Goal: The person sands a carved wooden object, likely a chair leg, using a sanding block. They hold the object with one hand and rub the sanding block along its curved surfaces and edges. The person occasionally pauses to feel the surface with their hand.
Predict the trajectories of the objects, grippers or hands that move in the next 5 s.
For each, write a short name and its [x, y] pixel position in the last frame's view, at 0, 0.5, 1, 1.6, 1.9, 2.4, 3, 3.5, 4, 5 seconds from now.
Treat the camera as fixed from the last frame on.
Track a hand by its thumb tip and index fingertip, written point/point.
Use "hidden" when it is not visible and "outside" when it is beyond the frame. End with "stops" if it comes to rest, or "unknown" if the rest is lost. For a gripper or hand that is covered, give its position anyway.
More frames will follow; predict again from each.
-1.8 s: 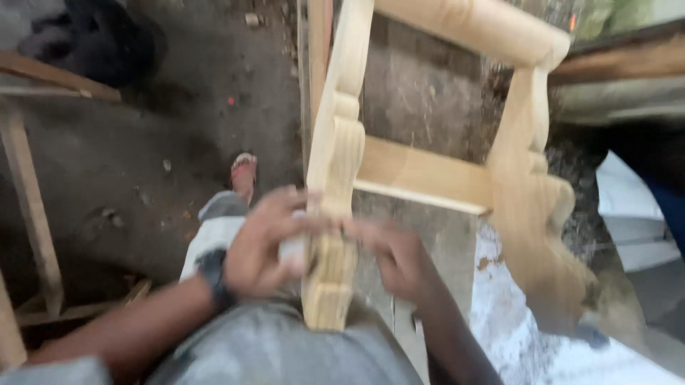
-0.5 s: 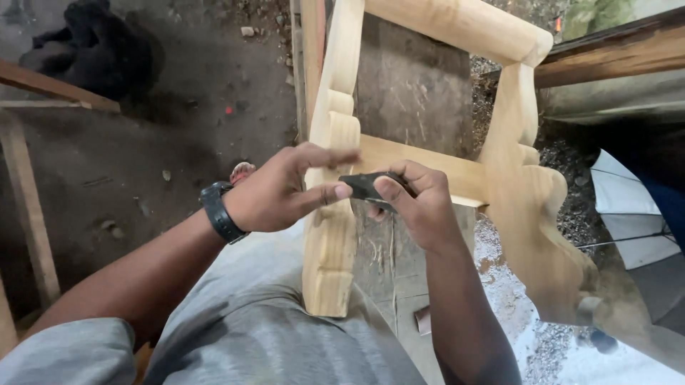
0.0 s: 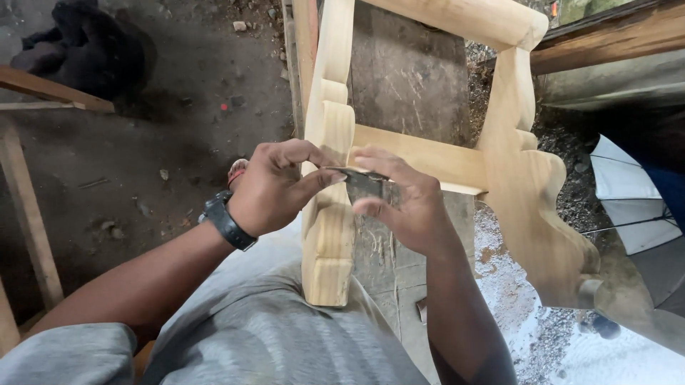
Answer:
dark sanding block: [364, 185] [331, 228] [332, 199] [334, 224] [335, 225] [324, 196] [329, 198] [334, 225] [328, 235] [330, 194]
left hand: [342, 174]/[337, 169] [285, 228]/[339, 233] [306, 203]/[329, 205] [308, 224]/[333, 222] [301, 217]/[335, 210] [305, 199]/[330, 190] [307, 195]/[329, 195] [293, 228]/[330, 224] [286, 234]/[329, 233] [298, 199]/[329, 189]
right hand: [352, 198]/[355, 168] [373, 241]/[343, 229] [365, 214]/[338, 205] [366, 225]/[335, 220] [366, 226]/[340, 216] [357, 200]/[335, 197] [358, 199]/[336, 196] [369, 240]/[337, 225] [368, 252]/[335, 236] [358, 204]/[335, 198]

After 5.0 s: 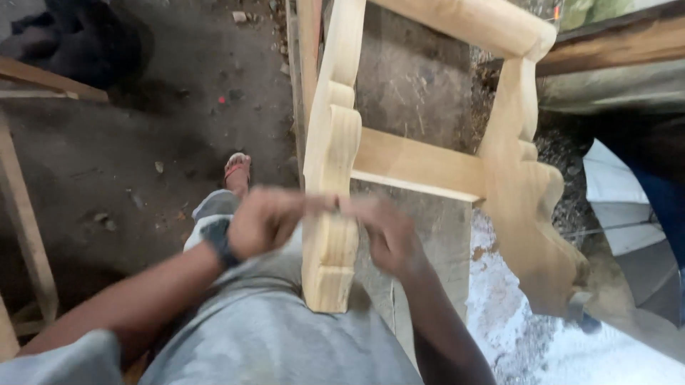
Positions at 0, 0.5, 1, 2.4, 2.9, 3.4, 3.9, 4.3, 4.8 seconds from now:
dark sanding block: [336, 206] [334, 208] [335, 254] [326, 230] [325, 216] [357, 184] [476, 210] [352, 254] [352, 241]
left hand: [304, 211]/[336, 202] [301, 214]/[335, 202] [293, 269]/[326, 247] [298, 239]/[324, 221] [292, 226]/[317, 210] [320, 176]/[344, 167] [307, 236]/[344, 219] [361, 141]/[372, 125] [363, 134]/[360, 141]
right hand: [364, 217]/[341, 210] [362, 216]/[339, 209] [367, 260]/[337, 253] [358, 228]/[332, 230] [351, 220]/[329, 217] [344, 209]/[345, 177] [463, 209]/[465, 205] [331, 250]/[357, 263] [325, 241]/[349, 258]

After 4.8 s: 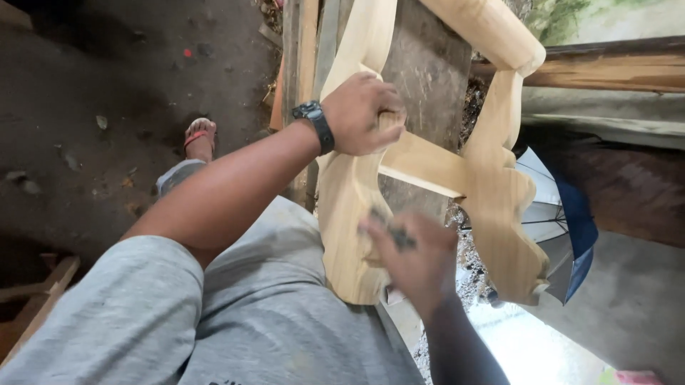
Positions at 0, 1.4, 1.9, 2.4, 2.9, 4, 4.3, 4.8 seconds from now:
dark sanding block: [391, 231] [385, 255] [400, 215] [400, 251] [405, 235] [380, 147] [384, 145] [378, 162]
left hand: [402, 123]/[393, 129] [403, 121]/[392, 128] [404, 121]/[392, 127] [405, 122]/[395, 128] [403, 119]/[393, 125] [375, 75]/[391, 98] [375, 79]/[387, 100] [375, 79]/[385, 100]
right hand: [363, 229]/[384, 247] [365, 241]/[392, 258] [379, 225]/[411, 244] [380, 252]/[413, 265] [384, 236]/[409, 248] [365, 136]/[387, 152] [362, 146]/[387, 170] [358, 149]/[379, 174]

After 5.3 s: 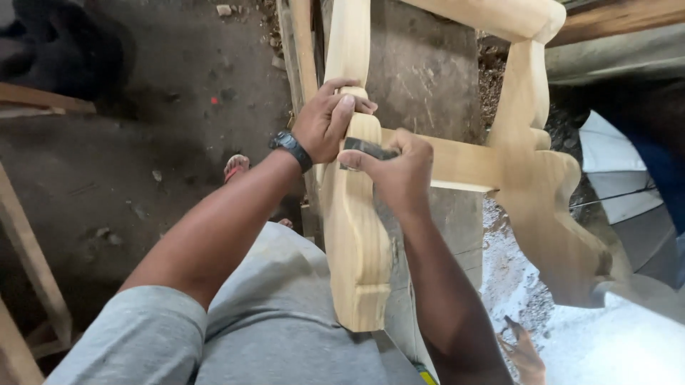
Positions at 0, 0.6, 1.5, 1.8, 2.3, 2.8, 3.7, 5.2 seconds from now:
dark sanding block: [366, 152] [365, 129] [362, 162] [362, 172] [365, 123] [368, 172] [369, 124] [363, 164]
left hand: [347, 95]/[368, 112] [344, 98]/[362, 110] [335, 92]/[356, 100] [335, 92]/[355, 99] [338, 95]/[359, 114] [336, 91]/[357, 112] [338, 94]/[354, 115] [336, 91]/[361, 112]
right hand: [340, 157]/[383, 169] [340, 139]/[385, 155] [343, 162]/[386, 175] [331, 162]/[373, 177] [345, 132]/[386, 150] [334, 169]/[372, 186] [344, 134]/[388, 142] [341, 172]/[384, 181]

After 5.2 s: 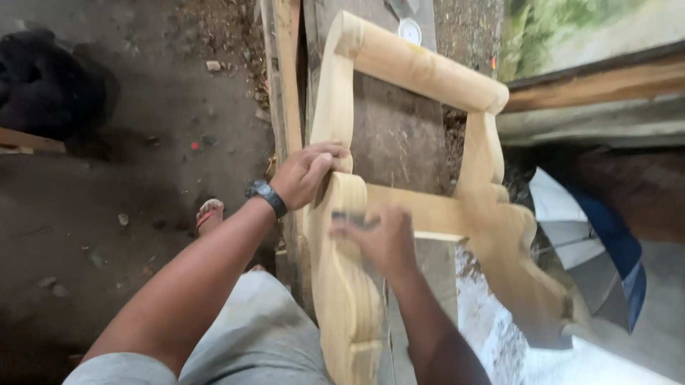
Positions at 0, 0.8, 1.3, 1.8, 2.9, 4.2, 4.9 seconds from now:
dark sanding block: [351, 221] [360, 198] [356, 226] [368, 193] [364, 237] [377, 210] [375, 216]
right hand: [330, 229]/[370, 238] [335, 207]/[369, 222] [338, 222]/[373, 235] [343, 197]/[373, 217] [344, 232]/[375, 248] [355, 206]/[375, 231] [356, 209]/[374, 234]

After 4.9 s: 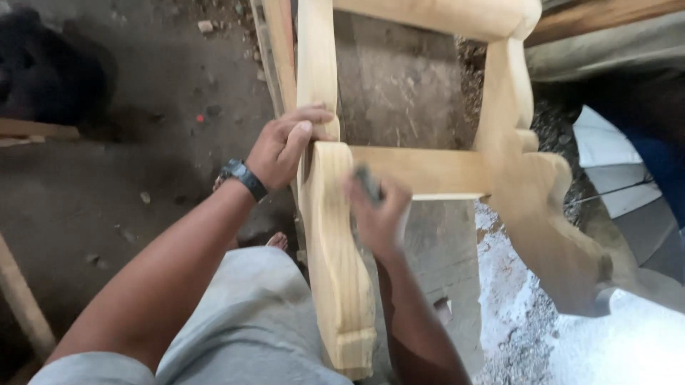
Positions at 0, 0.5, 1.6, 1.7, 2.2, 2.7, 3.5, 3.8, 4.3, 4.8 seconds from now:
dark sanding block: [367, 184] [366, 190] [353, 188] [350, 201] [380, 261] [384, 299] [376, 266] [388, 306] [358, 244] [381, 275]
left hand: [307, 122]/[333, 138] [307, 124]/[332, 141] [307, 124]/[334, 140] [306, 124]/[333, 139] [317, 140]/[330, 150] stops
right hand: [344, 178]/[368, 204] [342, 185]/[371, 209] [325, 189]/[364, 202] [324, 199]/[353, 218] [343, 262]/[377, 261] [353, 283]/[374, 297] [355, 266]/[374, 263] [362, 292]/[379, 310] [343, 242]/[364, 237] [355, 267]/[369, 270]

